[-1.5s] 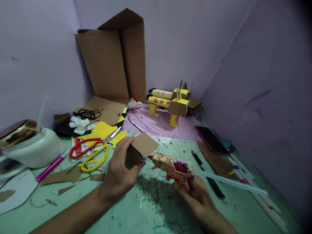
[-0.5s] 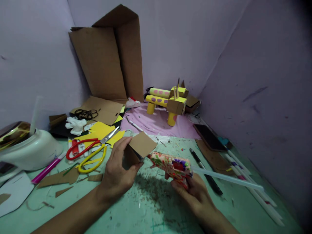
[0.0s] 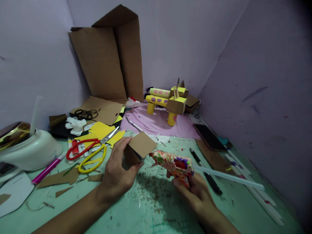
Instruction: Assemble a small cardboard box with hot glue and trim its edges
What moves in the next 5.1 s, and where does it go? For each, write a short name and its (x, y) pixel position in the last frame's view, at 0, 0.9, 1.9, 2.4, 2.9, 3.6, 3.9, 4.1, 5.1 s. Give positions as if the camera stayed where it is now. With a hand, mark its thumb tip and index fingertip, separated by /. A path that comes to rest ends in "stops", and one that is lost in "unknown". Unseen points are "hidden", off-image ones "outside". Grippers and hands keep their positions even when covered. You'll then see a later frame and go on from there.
small cardboard box: (140, 148) (139, 148) (139, 148) (150, 161) (153, 165) stops
floral-patterned hot glue gun: (175, 166) (178, 161) (179, 158) (165, 139) (164, 145) stops
left hand: (137, 158)/(130, 138) (137, 158)/(129, 137) (137, 159)/(127, 137) (144, 172)/(141, 145) (146, 179)/(145, 151) (142, 174)/(147, 155) (141, 173)/(147, 155) (141, 173)/(147, 159) (138, 172)/(146, 162)
right hand: (173, 178)/(167, 178) (175, 173)/(170, 174) (176, 169)/(172, 167) (166, 144)/(169, 155) (160, 191)/(161, 144) (156, 180)/(156, 163) (158, 179)/(162, 168) (158, 177)/(163, 168) (160, 177)/(161, 169)

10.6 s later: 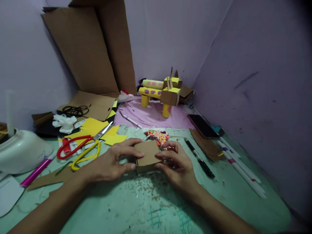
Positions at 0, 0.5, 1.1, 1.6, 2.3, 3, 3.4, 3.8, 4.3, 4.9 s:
small cardboard box: (148, 156) (147, 156) (147, 156) (147, 156) (147, 157) (147, 149) (144, 155) (139, 149) (141, 148) (137, 145)
floral-patterned hot glue gun: (159, 137) (159, 137) (159, 137) (159, 137) (159, 137) (159, 137) (159, 137) (160, 137) (163, 137) (176, 155)
left hand: (136, 167)/(145, 159) (140, 167)/(143, 160) (139, 165)/(144, 164) (135, 167)/(149, 166) (136, 166)/(144, 168) (150, 161)/(133, 133) (147, 166)/(143, 140) (142, 162)/(132, 135) (141, 160)/(133, 135) unknown
right hand: (157, 164)/(156, 157) (158, 162)/(153, 160) (159, 163)/(151, 163) (160, 165)/(148, 164) (155, 168)/(157, 155) unknown

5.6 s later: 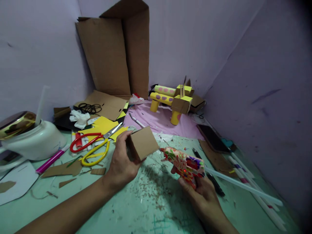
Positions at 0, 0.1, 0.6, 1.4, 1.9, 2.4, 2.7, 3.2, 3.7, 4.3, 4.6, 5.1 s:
small cardboard box: (142, 144) (142, 144) (142, 145) (143, 145) (143, 145) (144, 146) (144, 146) (144, 146) (146, 145) (147, 146) (147, 146) (150, 149)
floral-patterned hot glue gun: (184, 165) (184, 165) (184, 166) (184, 167) (183, 167) (179, 171) (178, 172) (181, 170) (176, 176) (175, 177) (178, 174) (181, 141)
left hand: (144, 154)/(132, 131) (143, 154)/(132, 131) (143, 155)/(132, 131) (143, 154)/(133, 131) (143, 155)/(133, 131) (144, 155)/(134, 132) (144, 156)/(135, 132) (144, 156)/(135, 132) (144, 156)/(137, 133) (145, 155)/(139, 133) (145, 156)/(138, 133) (151, 163)/(143, 137)
right hand: (177, 176)/(171, 169) (177, 177)/(171, 169) (177, 177)/(171, 171) (177, 177)/(172, 177) (176, 179)/(171, 178) (175, 184)/(170, 187) (174, 185)/(170, 191) (176, 182)/(172, 186) (172, 186)/(164, 183) (171, 189)/(165, 189) (172, 187)/(167, 189) (177, 150)/(180, 160)

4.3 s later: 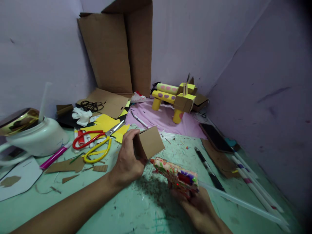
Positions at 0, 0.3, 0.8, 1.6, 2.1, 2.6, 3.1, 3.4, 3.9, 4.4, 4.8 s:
small cardboard box: (149, 144) (148, 145) (152, 147) (157, 156) stops
floral-patterned hot glue gun: (177, 176) (179, 173) (183, 140) (175, 142) stops
left hand: (147, 154)/(141, 131) (147, 154)/(140, 131) (152, 161)/(145, 136) (156, 169)/(151, 141) (158, 171)/(152, 142) stops
right hand: (172, 187)/(167, 187) (173, 185)/(168, 187) (179, 148)/(182, 159) (159, 171)/(161, 139) (161, 171)/(162, 143) stops

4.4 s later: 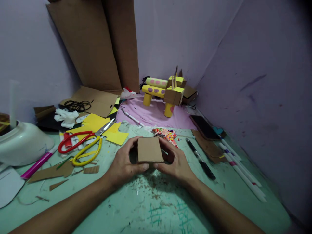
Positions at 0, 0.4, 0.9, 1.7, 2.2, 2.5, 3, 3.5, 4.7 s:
small cardboard box: (150, 151) (150, 151) (150, 151) (150, 151) (150, 152) (150, 156) (149, 158) (151, 153) (151, 155)
left hand: (151, 165)/(143, 139) (151, 166)/(144, 139) (150, 165)/(143, 139) (149, 166)/(143, 139) (149, 167)/(143, 140) (148, 172)/(143, 140) (148, 174)/(143, 140) (150, 169)/(144, 138) (149, 163)/(145, 142)
right hand: (153, 167)/(153, 138) (152, 166)/(152, 138) (152, 166)/(151, 138) (153, 166)/(152, 139) (152, 166)/(152, 138) (154, 169)/(157, 139) (154, 173)/(160, 140) (154, 167)/(156, 140) (152, 161)/(153, 139)

